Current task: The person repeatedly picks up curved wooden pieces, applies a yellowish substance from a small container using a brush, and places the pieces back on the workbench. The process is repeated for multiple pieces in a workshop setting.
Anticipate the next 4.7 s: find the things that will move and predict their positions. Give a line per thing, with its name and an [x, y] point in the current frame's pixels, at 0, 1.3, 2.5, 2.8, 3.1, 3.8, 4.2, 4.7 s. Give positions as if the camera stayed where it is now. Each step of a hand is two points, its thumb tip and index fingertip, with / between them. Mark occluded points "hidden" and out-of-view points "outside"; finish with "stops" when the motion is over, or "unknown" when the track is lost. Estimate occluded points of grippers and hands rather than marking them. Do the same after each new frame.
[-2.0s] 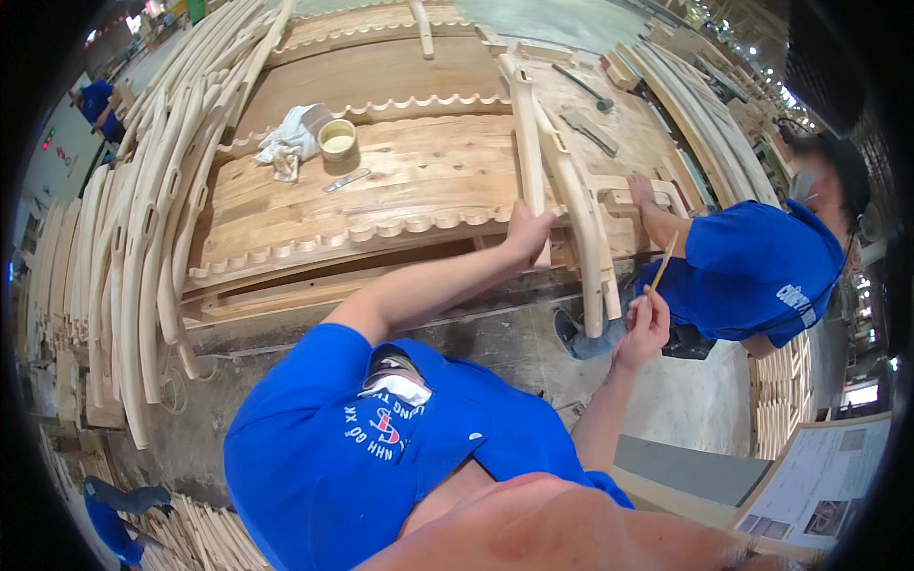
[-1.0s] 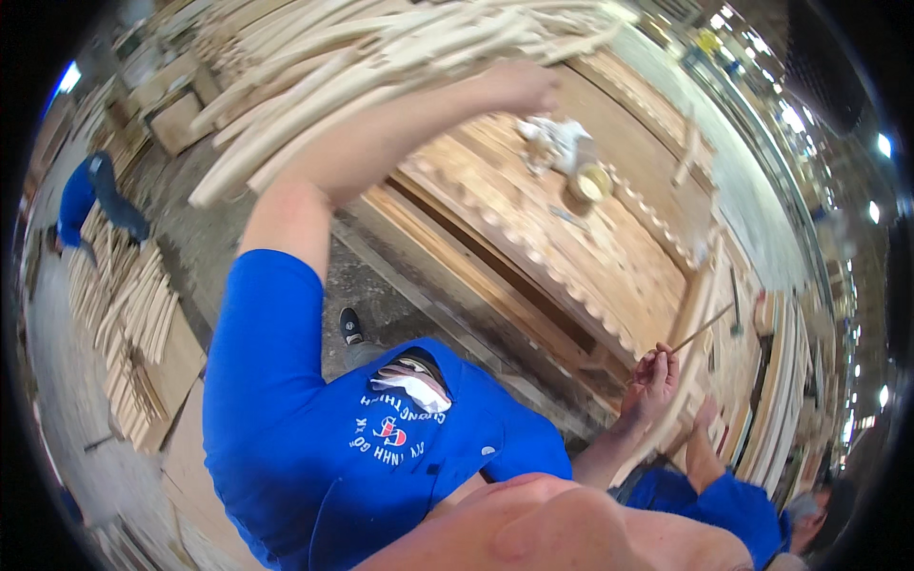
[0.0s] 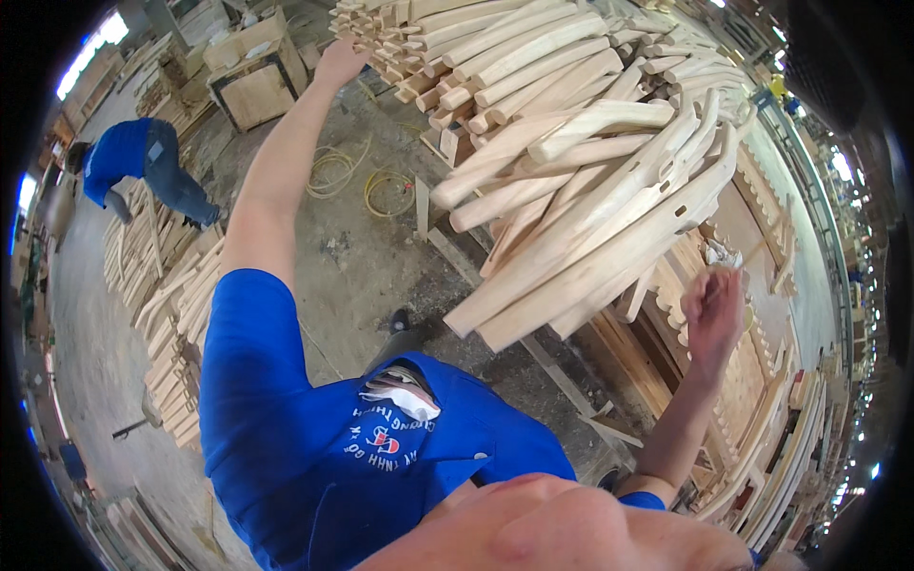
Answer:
thin yellow glue brush: hidden hidden outside [693, 553] [778, 425] [792, 294] [796, 278] [785, 286]
bundle of short curved wooden rails with tenons: hidden [466, 35] [650, 537] [671, 522] [743, 397] [768, 281] [770, 281] [763, 286]
left hand: [372, 51]/[357, 35] outside [687, 333]/[690, 362] [680, 437]/[694, 442] [738, 394]/[746, 390] [753, 332]/[767, 269] [760, 319]/[764, 258] [750, 330]/[759, 254]
right hand: [738, 271]/[718, 280] [465, 17]/[474, 31] [634, 537]/[642, 555] [651, 520]/[659, 542] [735, 425]/[743, 437] [771, 295]/[763, 289] [775, 284]/[768, 284] [769, 296]/[760, 290]

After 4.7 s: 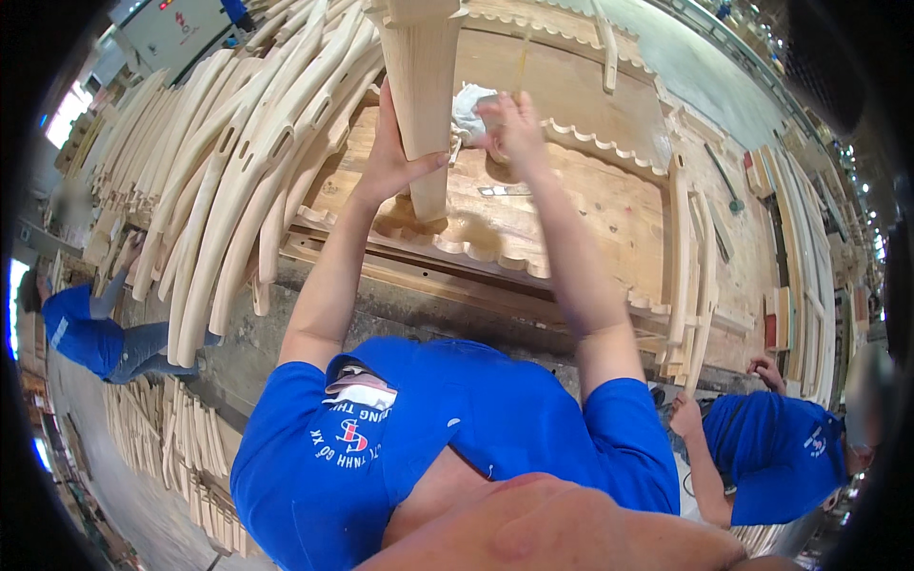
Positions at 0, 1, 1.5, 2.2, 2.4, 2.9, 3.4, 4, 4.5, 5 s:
thin yellow glue brush: [521, 66] [546, 154] [542, 151] [548, 151] [544, 153] [490, 139] [494, 129] [511, 163] [519, 194] [529, 194]
bundle of short curved wooden rails with tenons: [423, 100] [320, 127] [302, 145] [312, 142] [304, 144] [309, 152] [312, 157] [315, 163] [320, 172] [328, 175]
left hand: [451, 158]/[395, 78] [296, 95]/[265, 128] [277, 121]/[254, 183] [296, 115]/[258, 168] [288, 119]/[256, 177] [293, 123]/[258, 179] unknown
right hand: [502, 95]/[495, 100] [571, 169]/[575, 165] [566, 161]/[568, 160] [568, 170]/[566, 173] [562, 171]/[561, 174] [529, 150]/[527, 149] [543, 145]/[546, 141] [551, 174]/[553, 171] [567, 200]/[569, 197] [567, 200]/[569, 198]

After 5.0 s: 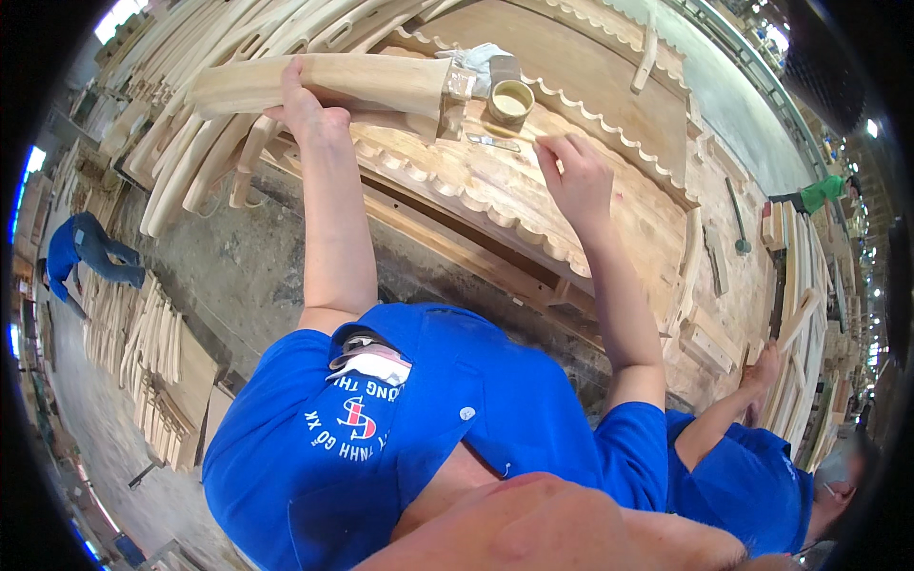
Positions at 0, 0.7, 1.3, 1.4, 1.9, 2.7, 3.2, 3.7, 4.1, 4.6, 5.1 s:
thin yellow glue brush: [503, 136] [533, 145] [515, 170] [513, 189] [500, 195] [474, 193] [479, 194] [539, 98] [544, 113] [535, 123] [526, 91]
bundle of short curved wooden rails with tenons: [323, 86] [275, 106] hidden hidden hidden [258, 119] [257, 107] outside [251, 37] [292, 45] [306, 61]
left hand: [302, 59]/[269, 108] [228, 157]/[250, 46] unknown
right hand: [541, 150]/[545, 149] [589, 176]/[587, 173] [565, 203]/[568, 197] [568, 217]/[572, 211] [552, 224]/[556, 220] [521, 217]/[522, 212] [533, 220]/[533, 217] [569, 97]/[567, 96] [560, 124]/[562, 127] [548, 141]/[547, 143] [571, 106]/[573, 100]

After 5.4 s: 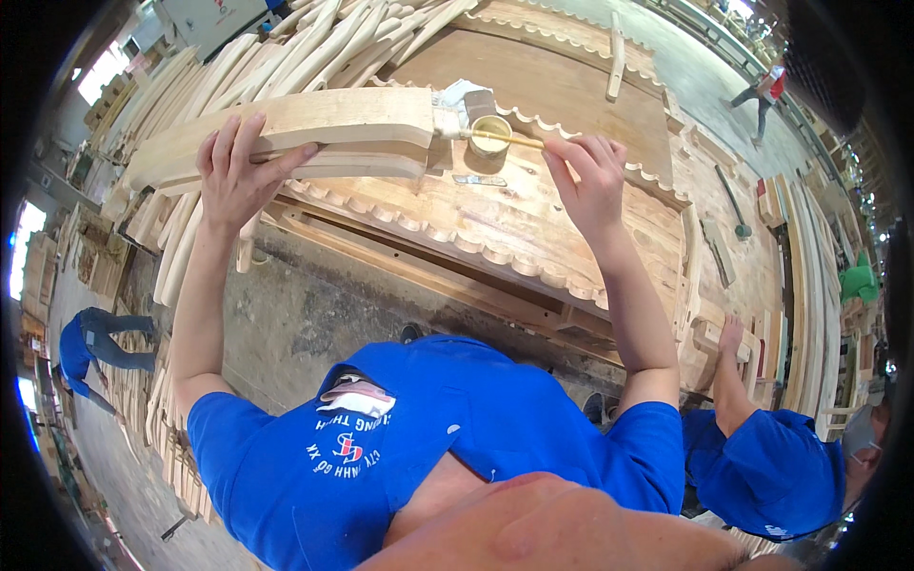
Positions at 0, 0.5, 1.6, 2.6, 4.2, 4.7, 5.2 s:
thin yellow glue brush: [503, 137] [512, 164] [478, 180] [468, 143] [516, 150] [466, 158] [443, 153]
bundle of short curved wooden rails with tenons: [286, 136] [279, 150] [251, 169] [253, 176] [360, 263] stops
left hand: [283, 153]/[315, 143] [269, 168]/[302, 158] [246, 203]/[267, 171] [247, 223]/[264, 175] [340, 269]/[367, 260] stops
right hand: [550, 154]/[552, 149] [562, 177]/[563, 173] [536, 186]/[537, 180] [528, 159]/[522, 155] [542, 170]/[541, 170] [506, 144]/[505, 139] [480, 128]/[482, 126]

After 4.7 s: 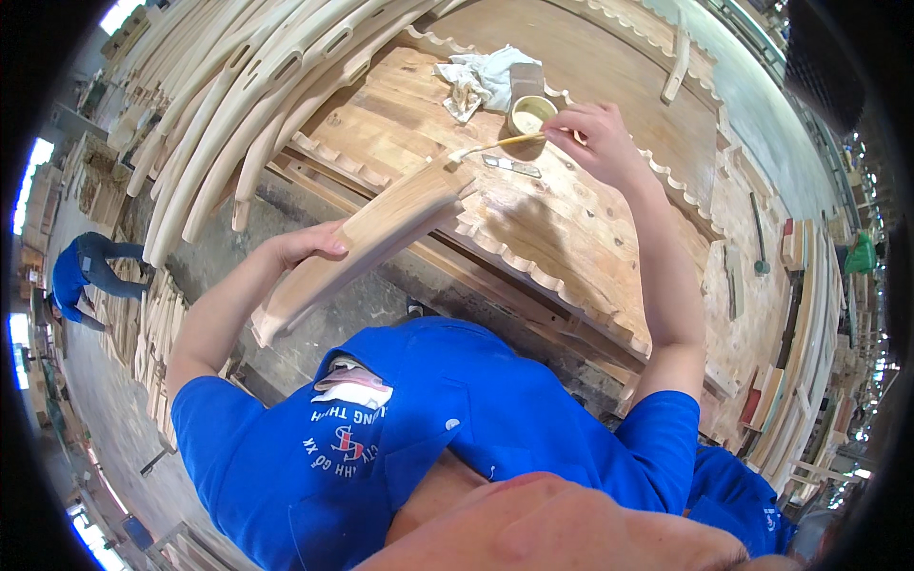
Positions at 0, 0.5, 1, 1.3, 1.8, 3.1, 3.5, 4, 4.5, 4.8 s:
thin yellow glue brush: [504, 143] [480, 135] [492, 148] [487, 148] [487, 144] [497, 197] [657, 128] [773, 274] hidden hidden
bundle of short curved wooden rails with tenons: [366, 246] [365, 244] [364, 243] [364, 243] [364, 240] [364, 242] [396, 130] [727, 344] [713, 360] [690, 360]
left hand: [343, 252]/[374, 229] [342, 251]/[376, 231] [336, 253]/[375, 231] [332, 257]/[371, 232] [335, 251]/[377, 233] [332, 246]/[375, 236] [365, 140]/[394, 132] [769, 254]/[758, 231] [512, 125]/[522, 101] [261, 106]/[265, 92]
right hand: [553, 136]/[552, 130] [528, 115]/[531, 113] [536, 128]/[542, 129] [526, 130]/[534, 132] [532, 133]/[543, 135] [549, 198]/[539, 194] [645, 176]/[624, 190] [724, 293]/[728, 270] [716, 359]/[700, 348] [702, 359]/[687, 356]

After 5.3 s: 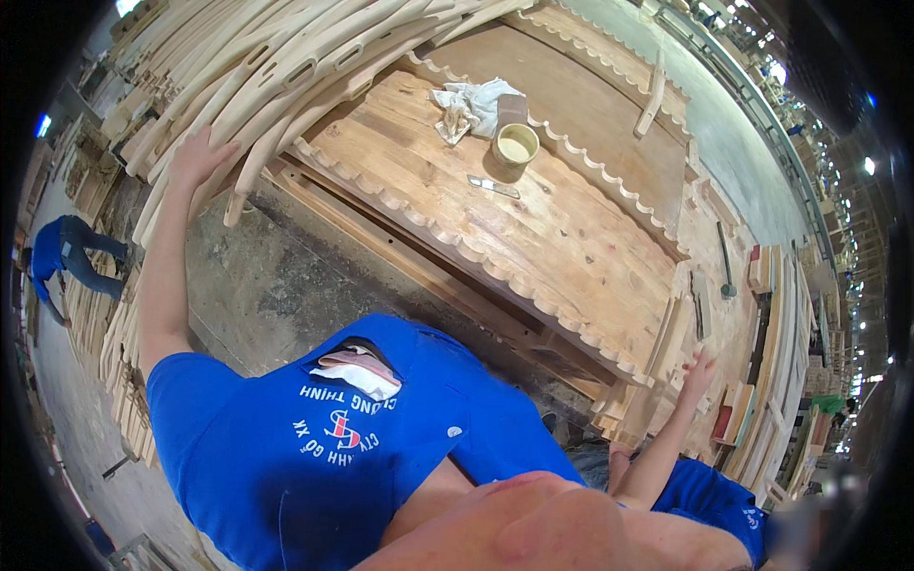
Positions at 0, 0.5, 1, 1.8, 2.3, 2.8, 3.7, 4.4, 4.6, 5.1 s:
thin yellow glue brush: hidden [571, 157] [550, 156] [543, 172] [481, 145] [480, 149] [477, 170] [436, 126] [425, 133] [475, 129]
long curved wooden piece with mortise slots: [254, 114] [283, 121] [414, 155] [426, 170] [419, 172] [421, 172] [421, 174] stops
left hand: [233, 137]/[209, 123] [245, 169]/[251, 194] [366, 244]/[358, 226] [387, 253]/[381, 237] [389, 251]/[382, 237] [391, 251]/[384, 236] [393, 250]/[389, 230] [393, 252]/[393, 208] stops
right hand: [704, 345]/[700, 349] [601, 171]/[609, 178] [569, 167]/[572, 171] [553, 191]/[549, 195] [506, 164]/[510, 166] [501, 168]/[506, 170] [500, 186]/[504, 186] [460, 113]/[457, 112] [456, 126]/[458, 128] [510, 139]/[515, 137]

